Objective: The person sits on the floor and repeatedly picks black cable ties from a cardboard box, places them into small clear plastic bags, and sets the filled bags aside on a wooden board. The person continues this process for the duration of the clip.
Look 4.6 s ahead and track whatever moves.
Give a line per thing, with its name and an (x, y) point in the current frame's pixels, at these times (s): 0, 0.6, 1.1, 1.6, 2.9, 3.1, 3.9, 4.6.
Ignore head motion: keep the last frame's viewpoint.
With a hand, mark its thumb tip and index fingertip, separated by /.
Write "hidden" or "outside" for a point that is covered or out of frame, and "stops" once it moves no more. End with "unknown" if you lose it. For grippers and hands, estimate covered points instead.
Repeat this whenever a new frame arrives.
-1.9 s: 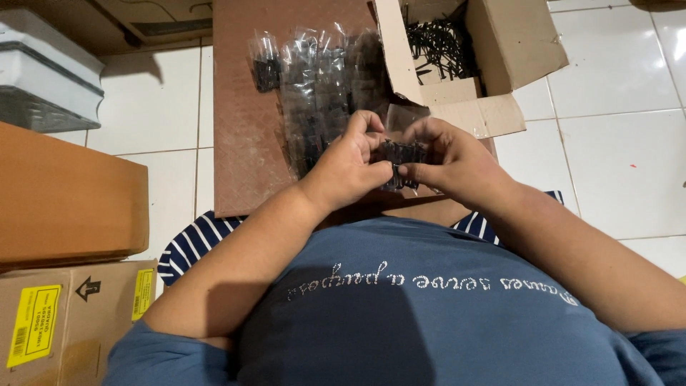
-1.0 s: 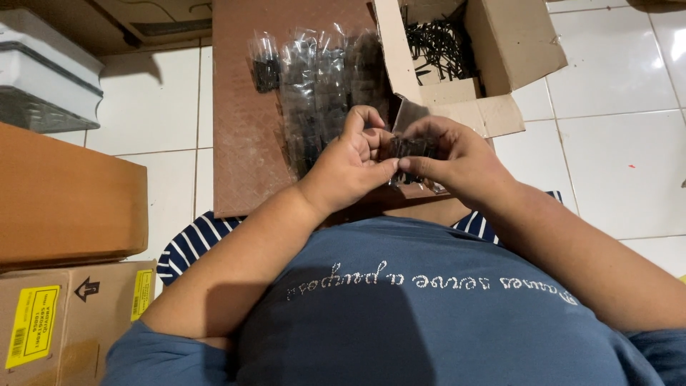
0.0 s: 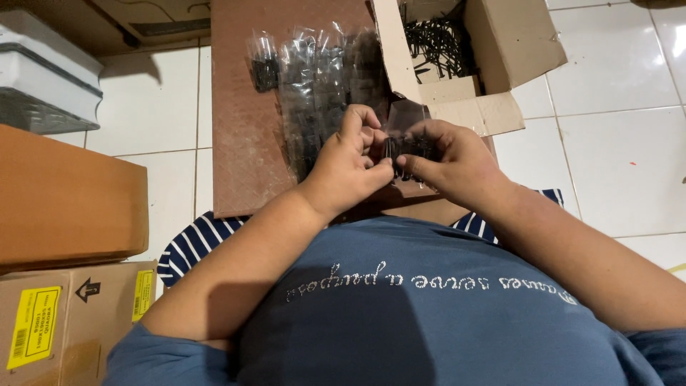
clear plastic bag filled with black ties: (405, 148) (404, 144) (390, 150) (302, 110) (257, 86) stops
left hand: (385, 164)/(375, 129) (391, 160)/(374, 126) (392, 178)/(390, 137) (311, 128)/(307, 107) (243, 95)/(232, 81) (261, 99)/(255, 85) (372, 225)/(375, 207) (374, 233)/(379, 212)
right hand: (399, 161)/(401, 146) (405, 156)/(403, 143) (395, 161)/(398, 143) (391, 166)/(392, 145) (457, 168)/(445, 166) (453, 194)/(444, 192) (440, 180)/(445, 175) (443, 168)/(449, 165)

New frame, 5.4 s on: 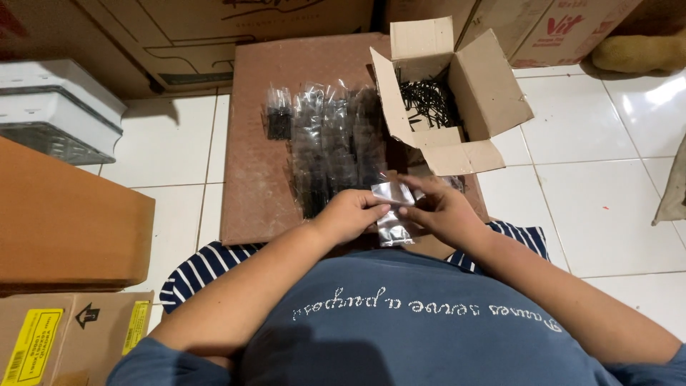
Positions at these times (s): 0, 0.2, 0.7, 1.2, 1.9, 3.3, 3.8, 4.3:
small clear plastic bag: (393, 212) (393, 210) (376, 202) (372, 201) (389, 216) (395, 226) (380, 209) (388, 219)
small clear plastic bag: hidden hidden (408, 199) (413, 192) (431, 197) stops
left hand: (388, 209)/(393, 207) (386, 206)/(385, 202) (371, 189)/(370, 192) (363, 187)/(366, 191) (388, 208)/(388, 206) (389, 220)/(383, 229) (369, 211)/(364, 203) (394, 238)/(402, 209)
right hand: (401, 214)/(402, 182) (405, 212)/(415, 188) (419, 205)/(414, 199) (412, 205)/(402, 176) (411, 232)/(412, 174) (406, 222)/(405, 214) (428, 197)/(426, 190) (396, 240)/(391, 222)

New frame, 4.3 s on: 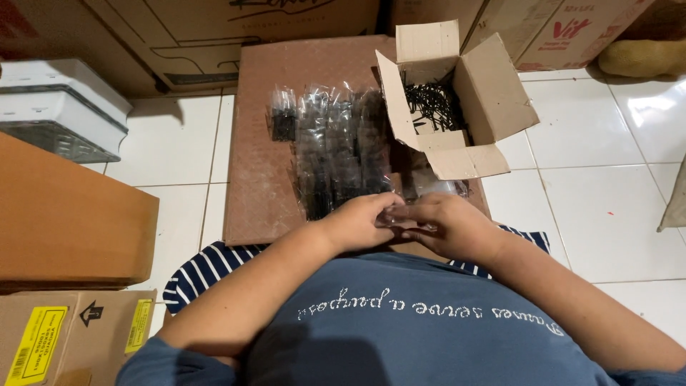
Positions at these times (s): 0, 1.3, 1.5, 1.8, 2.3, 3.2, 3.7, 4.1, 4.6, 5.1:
small clear plastic bag: (392, 217) (364, 181) (362, 179) (362, 179) (364, 182) (365, 182) (364, 183) (368, 187) (377, 194) (381, 194)
pinch of black cable ties: hidden hidden hidden hidden (434, 116) (427, 138) (421, 138) (414, 151) (387, 181) (383, 187)
left hand: (398, 236)/(406, 207) (368, 195)/(365, 180) (366, 194)/(364, 178) (367, 193)/(365, 178) (370, 195)/(367, 180) (370, 196)/(367, 180) (370, 196)/(365, 180) (375, 201)/(373, 181) (393, 212)/(391, 190) (391, 216)/(393, 196)
right hand: (400, 236)/(395, 218) (430, 105)/(440, 104) (424, 104)/(439, 104) (428, 111)/(435, 107) (435, 109)/(440, 109) (437, 137)/(430, 134) (428, 140)/(421, 139) (415, 156)/(407, 149) (395, 183)/(390, 176) (395, 188)/(386, 178)

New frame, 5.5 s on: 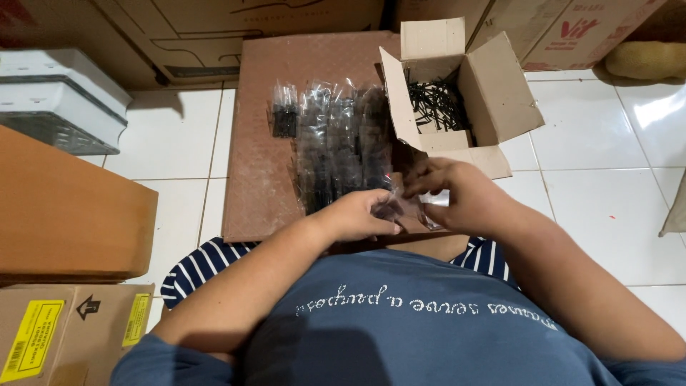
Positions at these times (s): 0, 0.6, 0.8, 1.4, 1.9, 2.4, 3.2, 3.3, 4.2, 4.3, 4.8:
small clear plastic bag: (398, 204) (394, 177) (395, 175) (376, 168) (376, 168) (376, 167) (376, 168) (377, 168) (386, 174) (387, 176) (395, 183)
pinch of black cable ties: (388, 208) (386, 189) (384, 187) (368, 183) (369, 181) (371, 179) (371, 179) (372, 179) hidden hidden hidden
pinch of black cable ties: hidden hidden hidden (431, 124) (428, 130) (439, 119) (445, 137) (444, 138) (434, 155) (421, 162) (410, 174)
left hand: (400, 231)/(403, 210) (374, 166)/(392, 164) (371, 161)/(389, 164) (358, 159)/(376, 161) (358, 159)/(374, 162) (355, 160)/(370, 161) (360, 160)/(376, 163) (360, 160)/(376, 163) (361, 166)/(378, 168) (363, 170)/(381, 172) (375, 176)/(389, 178)
right hand: (418, 207)/(402, 194) (413, 187)/(407, 181) (410, 189)/(402, 179) (442, 127)/(434, 119) (427, 135)/(426, 126) (442, 126)/(444, 118) (451, 142)/(447, 134) (450, 142)/(446, 136) (434, 162)/(437, 149) (425, 171)/(427, 160) (417, 179)/(421, 168)

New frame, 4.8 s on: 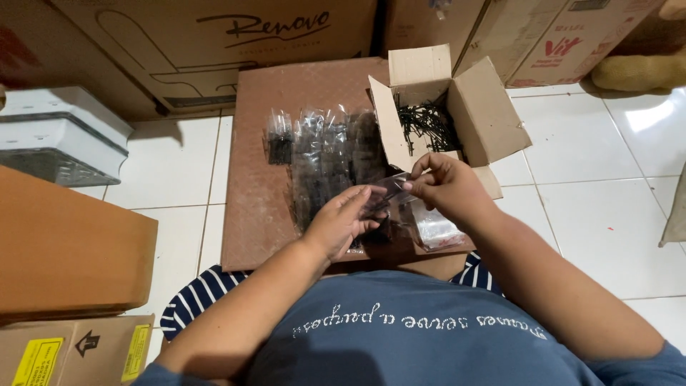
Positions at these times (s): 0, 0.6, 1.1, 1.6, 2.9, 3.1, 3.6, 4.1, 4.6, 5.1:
small clear plastic bag: (386, 194) (387, 196) (384, 196) (386, 199) (366, 182) (365, 181) (363, 178) (363, 176) (378, 189) (371, 184)
pinch of black cable ties: (400, 186) (390, 191) (386, 198) (381, 204) hidden hidden hidden hidden hidden hidden
pinch of black cable ties: hidden hidden hidden hidden hidden hidden (415, 137) (433, 143) (412, 181) (437, 177)
left hand: (367, 188)/(381, 190) (370, 189)/(384, 188) (364, 185)/(379, 184) (366, 189)/(380, 186) (337, 176)/(352, 170) (337, 174)/(353, 170) (332, 172)/(349, 169) (329, 173)/(347, 168) (344, 182)/(364, 179) (337, 180)/(358, 175)
right hand: (407, 190)/(410, 179) (393, 190)/(402, 181) (406, 198)/(398, 184) (414, 211)/(404, 194) (423, 146)/(423, 141) (414, 149)/(413, 144) (418, 138)/(419, 132) (445, 148)/(448, 137) (412, 195)/(414, 177) (436, 190)/(436, 174)

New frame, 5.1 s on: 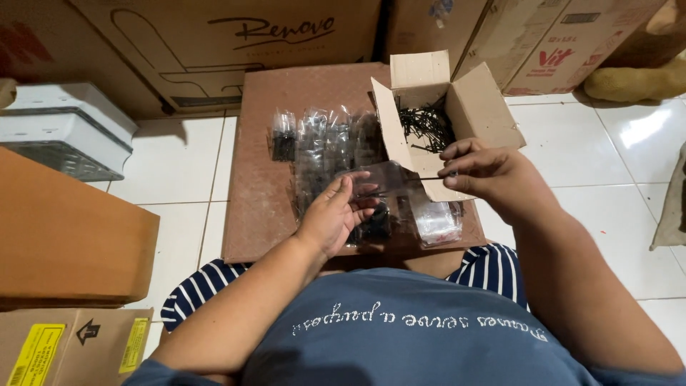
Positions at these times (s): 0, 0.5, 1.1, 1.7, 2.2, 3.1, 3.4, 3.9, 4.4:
pinch of black cable ties: (443, 175) (405, 191) (434, 178) (419, 171) (426, 166) (405, 175) (405, 172) (384, 191) (378, 201)
left hand: (345, 177)/(365, 173) (363, 180)/(382, 179) (354, 178)/(374, 175) (351, 175)/(370, 171) (353, 175)/(372, 172) (364, 179)/(376, 173) (373, 187)/(370, 170) (382, 189)/(382, 176) (363, 192)/(372, 188)
right hand: (442, 187)/(442, 172) (403, 199)/(403, 186) (430, 178)/(426, 165) (424, 172)/(439, 163) (430, 166)/(445, 155) (403, 175)/(417, 173) (411, 173)/(422, 173) (388, 196)/(390, 188) (411, 199)/(396, 192)

